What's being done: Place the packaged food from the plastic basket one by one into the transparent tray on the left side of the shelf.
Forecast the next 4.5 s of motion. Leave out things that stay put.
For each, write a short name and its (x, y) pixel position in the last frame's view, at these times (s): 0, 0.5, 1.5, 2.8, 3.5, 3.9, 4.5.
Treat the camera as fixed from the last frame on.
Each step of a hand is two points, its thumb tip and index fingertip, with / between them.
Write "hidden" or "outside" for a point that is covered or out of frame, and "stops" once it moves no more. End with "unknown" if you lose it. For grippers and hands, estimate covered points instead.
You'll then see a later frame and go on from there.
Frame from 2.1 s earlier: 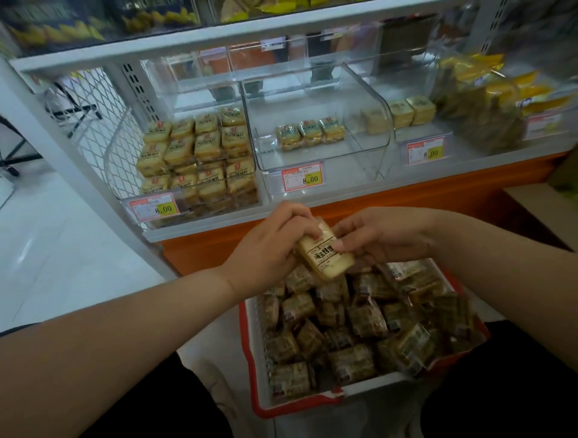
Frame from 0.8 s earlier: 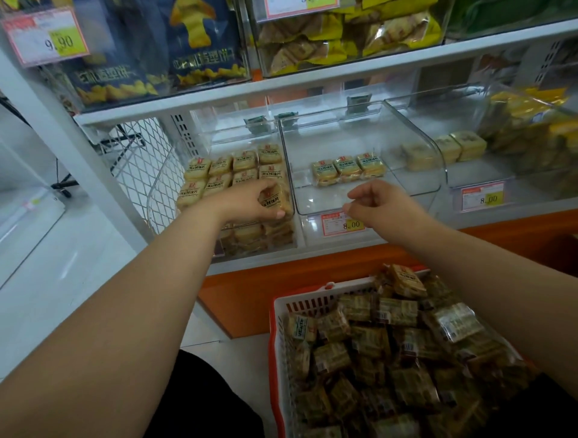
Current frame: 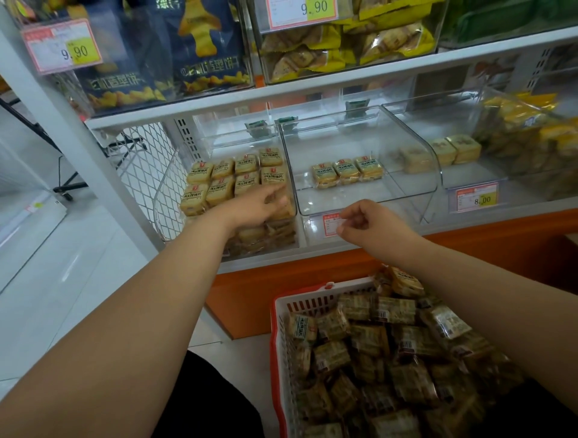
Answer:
yellow wrapped cracker pack: hidden hidden (365, 306) (234, 201) (250, 211) stops
left hand: (287, 200)/(284, 183) (302, 235)/(294, 207) (356, 311)/(360, 279) (239, 222)/(244, 183) (250, 215)/(261, 201) (256, 224)/(254, 202) (359, 304)/(368, 286)
right hand: (335, 226)/(339, 214) (354, 288)/(352, 273) (363, 268)/(372, 285) (319, 196)/(321, 194) (316, 218)/(322, 210) (336, 252)/(339, 244) (397, 289)/(417, 264)

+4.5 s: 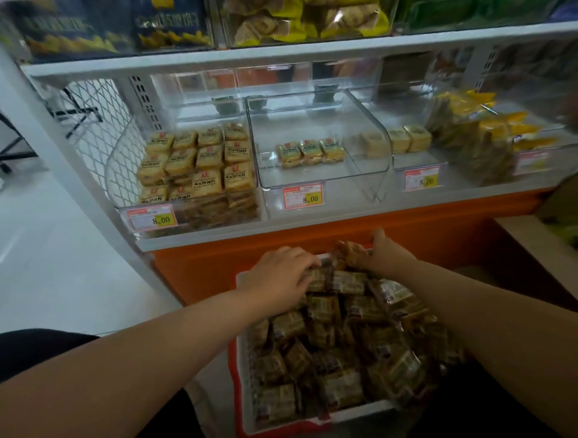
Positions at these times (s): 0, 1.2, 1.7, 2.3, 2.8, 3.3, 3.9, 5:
yellow wrapped cracker pack: (350, 255) (167, 152) (179, 183) stops
yellow wrapped cracker pack: hidden hidden hidden hidden hidden (322, 311) (327, 303) (214, 184)
left hand: (313, 272)/(322, 257) (162, 146)/(142, 141) (174, 175)/(156, 174) (195, 175)/(189, 176) (225, 204)/(212, 176) (317, 330)/(316, 321) (303, 298)/(302, 283) (214, 189)/(198, 169)
right hand: (351, 262)/(369, 241) (255, 200)/(259, 176) (281, 194)/(289, 165) (292, 206)/(297, 176) (297, 214)/(299, 184) (355, 321)/(352, 302) (331, 275)/(334, 277) (202, 211)/(216, 163)

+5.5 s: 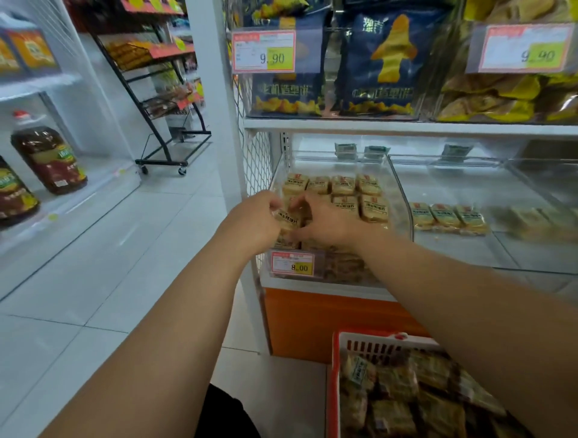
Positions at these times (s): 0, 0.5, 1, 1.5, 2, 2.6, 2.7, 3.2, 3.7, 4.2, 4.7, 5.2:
yellow wrapped cracker pack: (288, 218) (289, 227) stops
yellow wrapped cracker pack: hidden hidden hidden hidden hidden hidden hidden hidden outside (479, 403) (428, 302) (384, 202)
left hand: (265, 219)/(282, 202) (280, 259)/(294, 237) (291, 259)/(302, 217) (314, 268)/(310, 220) (317, 237)/(328, 215) (361, 253)/(366, 227) (402, 288)/(411, 267) outside outside (463, 400)/(457, 366) (411, 329)/(432, 262) (380, 217)/(370, 202)
right hand: (282, 238)/(289, 207) (292, 241)/(295, 218) (322, 235)/(321, 219) (337, 258)/(351, 231) (341, 259)/(351, 232) (402, 312)/(396, 282) (444, 356)/(431, 339) outside outside (483, 414)/(475, 382) (428, 287)/(426, 280) (424, 264)/(427, 251)

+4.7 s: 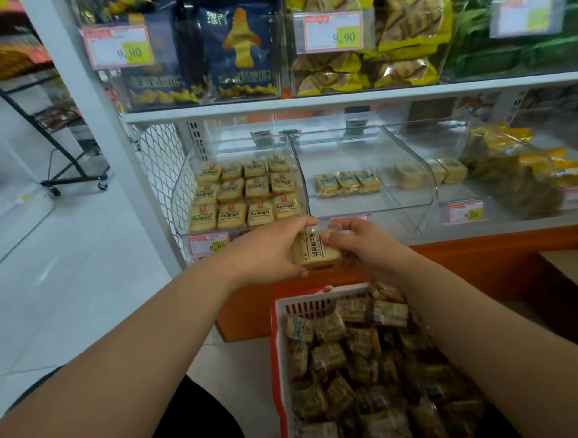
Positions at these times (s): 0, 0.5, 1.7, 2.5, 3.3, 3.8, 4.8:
yellow wrapped cracker pack: (316, 247) (277, 175) (282, 157) stops
yellow wrapped cracker pack: hidden hidden hidden hidden (409, 302) (344, 229) (255, 159)
left hand: (308, 273)/(319, 216) (280, 189)/(268, 177) (283, 168)/(273, 150) (377, 358)/(375, 354) (401, 307)/(397, 289) (356, 268)/(346, 196) (262, 173)/(252, 153)
right hand: (316, 236)/(321, 233) (321, 221)/(324, 210) (326, 216)/(320, 211) (422, 346)/(429, 305) (409, 287)/(398, 284) (347, 224)/(348, 221) (324, 195)/(328, 187)

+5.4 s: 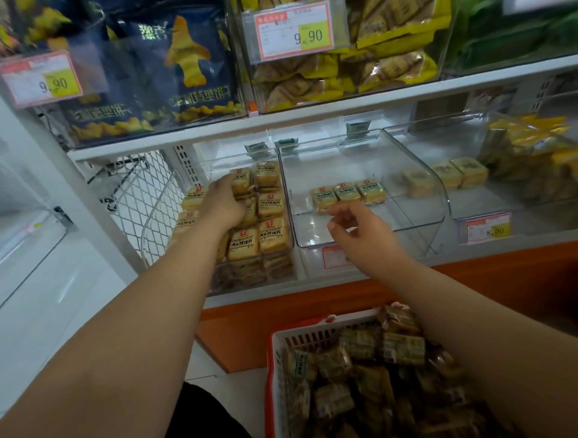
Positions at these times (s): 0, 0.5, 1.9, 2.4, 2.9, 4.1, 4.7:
yellow wrapped cracker pack: hidden hidden (352, 281) (236, 196) (207, 190) (214, 183) (214, 183)
left hand: (249, 205)/(235, 176) (355, 337)/(361, 317) (347, 314)/(360, 263) (245, 216)/(233, 178) (205, 200)/(199, 183) (277, 250)/(281, 230) outside/(400, 430)
right hand: (328, 222)/(327, 211) (392, 342)/(389, 332) (351, 257)/(348, 265) (305, 208)/(313, 196) (291, 234)/(297, 221) (344, 272)/(342, 258) outside/(413, 413)

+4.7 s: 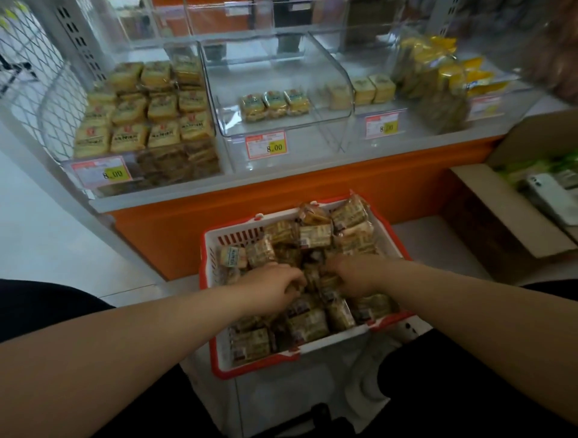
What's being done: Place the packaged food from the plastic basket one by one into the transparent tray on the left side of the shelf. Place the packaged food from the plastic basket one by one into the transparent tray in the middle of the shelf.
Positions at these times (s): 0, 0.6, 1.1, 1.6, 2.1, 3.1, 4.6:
green-label wrapped cracker pack: hidden (293, 234) (277, 216) (245, 154) (257, 79) (230, 105) (231, 106)
left hand: (301, 288)/(307, 282) (291, 238)/(297, 232) (264, 222)/(277, 190) (259, 177)/(224, 109) (271, 96)/(248, 41) (239, 121)/(233, 111) (259, 119)/(256, 119)
right hand: (335, 287)/(319, 273) (322, 236)/(292, 224) (284, 209)/(278, 185) (246, 168)/(257, 160) (297, 65)/(305, 68) (301, 85)/(307, 85) (328, 98)/(328, 95)

